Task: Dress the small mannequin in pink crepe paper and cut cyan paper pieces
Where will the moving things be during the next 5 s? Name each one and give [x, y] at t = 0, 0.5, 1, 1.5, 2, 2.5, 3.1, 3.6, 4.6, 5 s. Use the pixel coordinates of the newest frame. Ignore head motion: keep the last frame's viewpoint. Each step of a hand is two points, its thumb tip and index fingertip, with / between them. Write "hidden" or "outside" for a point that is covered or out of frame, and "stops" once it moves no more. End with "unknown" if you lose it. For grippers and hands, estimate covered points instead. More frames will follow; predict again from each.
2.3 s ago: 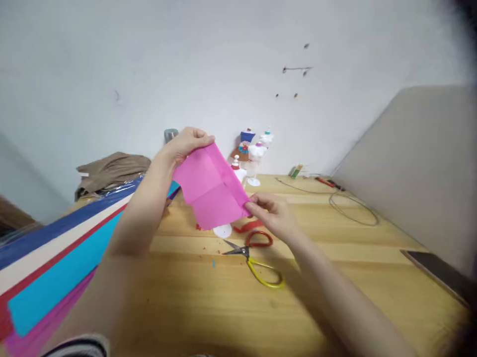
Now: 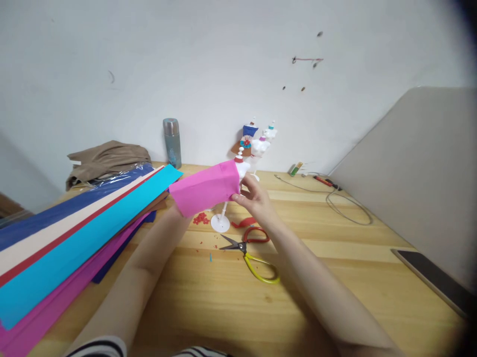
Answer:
pink crepe paper piece: [207, 187] [208, 187] [210, 183] [217, 184] [221, 183] [221, 187] [224, 186] [226, 184] [231, 181] [232, 180]
small white mannequin with red collar: [238, 177] [240, 177] [243, 175] [241, 175] [240, 176] [240, 176] [244, 173] stops
right hand: [229, 194]/[230, 176] [231, 195]/[232, 183] [232, 194]/[238, 185] [231, 194]/[237, 185] [231, 194]/[236, 185] [232, 194]/[237, 186] [234, 191]/[238, 182] stops

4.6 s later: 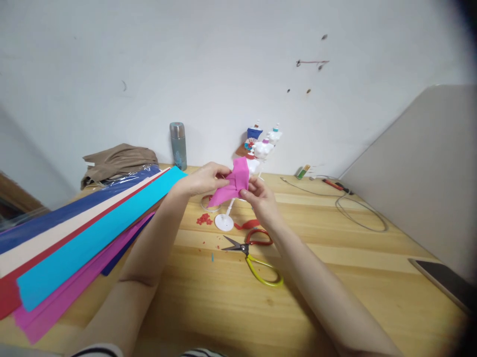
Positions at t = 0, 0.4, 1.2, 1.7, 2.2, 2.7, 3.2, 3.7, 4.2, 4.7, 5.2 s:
pink crepe paper piece: [233, 182] [234, 182] [230, 185] [223, 186] [228, 188] [229, 186] [231, 185] [233, 188] [233, 194] stops
left hand: [229, 185]/[227, 188] [228, 180]/[227, 183] [232, 170]/[233, 163] [225, 171]/[220, 174] [232, 176]/[233, 177] [232, 163]/[237, 163] [232, 165]/[241, 164] [234, 178]/[240, 175] [232, 168]/[240, 168] [236, 184]/[233, 185] unknown

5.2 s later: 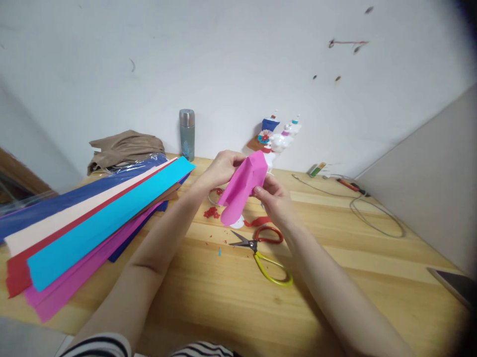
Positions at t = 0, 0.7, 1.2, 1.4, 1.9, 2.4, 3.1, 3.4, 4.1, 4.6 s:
pink crepe paper piece: [243, 186] [237, 184] [235, 183] [232, 182] [228, 178] [228, 177] [236, 176] [236, 179] [238, 184] [235, 184]

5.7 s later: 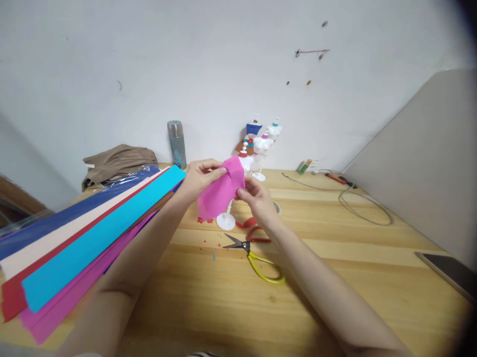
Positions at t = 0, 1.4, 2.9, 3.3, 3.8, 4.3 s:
pink crepe paper piece: [222, 189] [235, 178] [234, 182] [232, 190] [237, 190] [238, 189]
small white mannequin with red collar: [244, 171] [247, 169] [249, 169] [253, 170] stops
left hand: [229, 170]/[228, 170] [232, 179]/[232, 186] [224, 169]/[229, 172] [225, 181]/[221, 187] [235, 183]/[226, 189] [237, 182]/[228, 187]

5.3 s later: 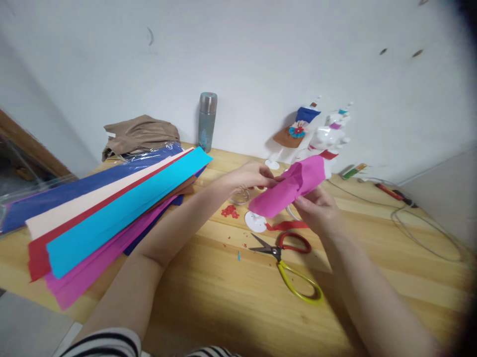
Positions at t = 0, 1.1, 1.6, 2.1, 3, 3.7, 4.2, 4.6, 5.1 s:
pink crepe paper piece: [288, 187] [282, 174] [282, 176] [282, 176] [287, 185] [279, 174] [277, 178] [278, 179] [275, 182]
small white mannequin with red collar: [325, 166] [302, 167] [299, 166] [298, 166] [316, 169] [296, 166] [297, 170] [296, 168] [293, 168]
left hand: [280, 185]/[274, 184] [301, 186]/[293, 174] [294, 189]/[282, 179] [299, 187]/[282, 180] [261, 163]/[263, 157] [299, 187]/[287, 175] [302, 184]/[289, 176] [303, 180]/[289, 173] [301, 177]/[288, 165]
right hand: [292, 196]/[289, 184] [282, 190]/[285, 179] [289, 190]/[279, 175] [289, 189]/[279, 174] [295, 195]/[287, 186] [287, 189]/[282, 178] [284, 191]/[278, 179] [299, 185]/[280, 179] [284, 190]/[277, 177]

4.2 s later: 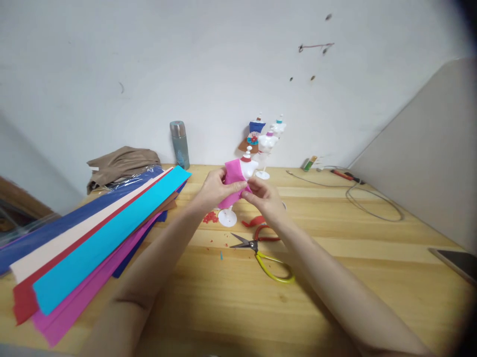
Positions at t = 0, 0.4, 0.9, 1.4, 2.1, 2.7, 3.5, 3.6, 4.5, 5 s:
pink crepe paper piece: [233, 182] [235, 183] [233, 186] [230, 187] [232, 188] [231, 187] [232, 188] [231, 188] [231, 189] [226, 189]
left hand: [249, 183]/[242, 179] [248, 180]/[242, 177] [245, 178]/[239, 171] [241, 172]/[241, 166] [247, 178]/[240, 164] [246, 176]/[238, 166] [248, 177]/[239, 157] [248, 177]/[238, 156] [250, 179]/[231, 141] [222, 188]/[226, 165]
right hand: [238, 191]/[237, 183] [248, 184]/[239, 182] [239, 190]/[237, 181] [237, 192]/[235, 182] [238, 191]/[238, 181] [245, 187]/[240, 180] [243, 189]/[240, 177] [246, 187]/[240, 178] [237, 193]/[236, 184] [238, 192]/[239, 185]

